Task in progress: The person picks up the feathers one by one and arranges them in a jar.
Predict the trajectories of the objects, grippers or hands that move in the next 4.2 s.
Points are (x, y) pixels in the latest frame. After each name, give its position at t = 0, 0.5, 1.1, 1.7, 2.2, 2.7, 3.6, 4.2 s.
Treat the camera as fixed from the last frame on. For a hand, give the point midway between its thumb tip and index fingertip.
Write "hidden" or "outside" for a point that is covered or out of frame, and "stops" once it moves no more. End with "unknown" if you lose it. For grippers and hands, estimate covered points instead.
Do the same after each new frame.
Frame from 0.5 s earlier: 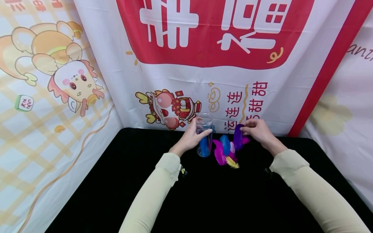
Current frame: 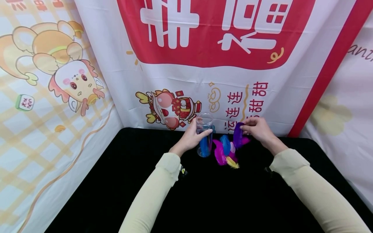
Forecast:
dark purple feather: (238, 135) (237, 133) (236, 131) (236, 128) (236, 126) (235, 122) (234, 116) (234, 114)
right hand: (238, 126) (238, 124) (237, 122) (237, 119) (237, 118) (236, 114) (236, 108) (236, 104)

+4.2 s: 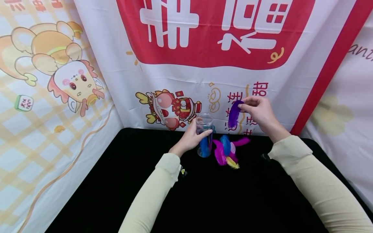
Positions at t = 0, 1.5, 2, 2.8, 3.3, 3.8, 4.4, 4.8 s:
dark purple feather: (234, 114) (228, 109) (226, 107) (222, 104) (221, 103) (218, 105) (216, 109) (213, 112)
right hand: (236, 104) (231, 100) (230, 98) (226, 96) (225, 95) (222, 96) (220, 100) (217, 105)

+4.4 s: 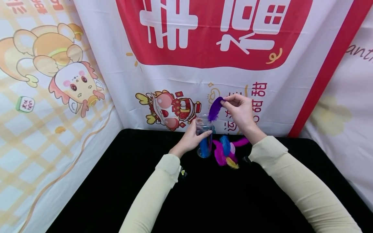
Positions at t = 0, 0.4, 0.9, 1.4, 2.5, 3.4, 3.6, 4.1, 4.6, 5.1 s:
dark purple feather: (215, 109) (213, 112) (212, 114) (211, 115) (207, 121) (203, 148) stops
right hand: (219, 100) (217, 105) (216, 107) (214, 108) (208, 113) (208, 116) (210, 116) (213, 118) (218, 120) (221, 122)

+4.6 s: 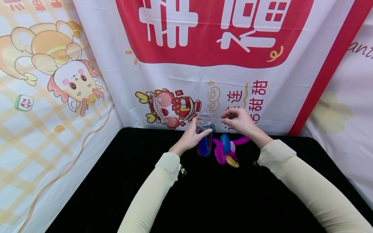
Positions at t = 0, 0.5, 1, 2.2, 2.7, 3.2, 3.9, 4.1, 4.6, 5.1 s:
right hand: (218, 119) (222, 121) (224, 124) (225, 129) (225, 129) (221, 132) (221, 136) stops

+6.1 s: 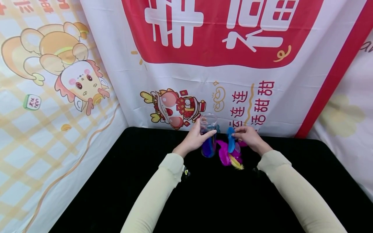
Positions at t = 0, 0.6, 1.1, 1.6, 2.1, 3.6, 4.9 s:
bright blue feather: (231, 140) (231, 137) (231, 136) (228, 133) (228, 132) (228, 126) (229, 122)
right hand: (229, 134) (230, 131) (228, 129) (229, 128) (229, 127) (228, 119) (228, 114)

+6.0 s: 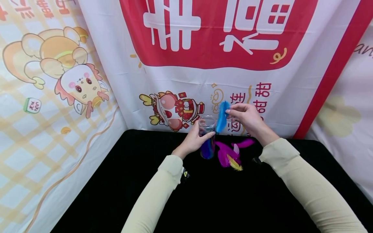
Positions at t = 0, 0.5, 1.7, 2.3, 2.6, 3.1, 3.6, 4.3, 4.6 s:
bright blue feather: (222, 117) (220, 112) (212, 108) (209, 114) (209, 115) (208, 119) (206, 145) stops
right hand: (224, 110) (223, 105) (215, 102) (211, 109) (211, 110) (210, 113) (209, 114) (214, 116) (218, 119)

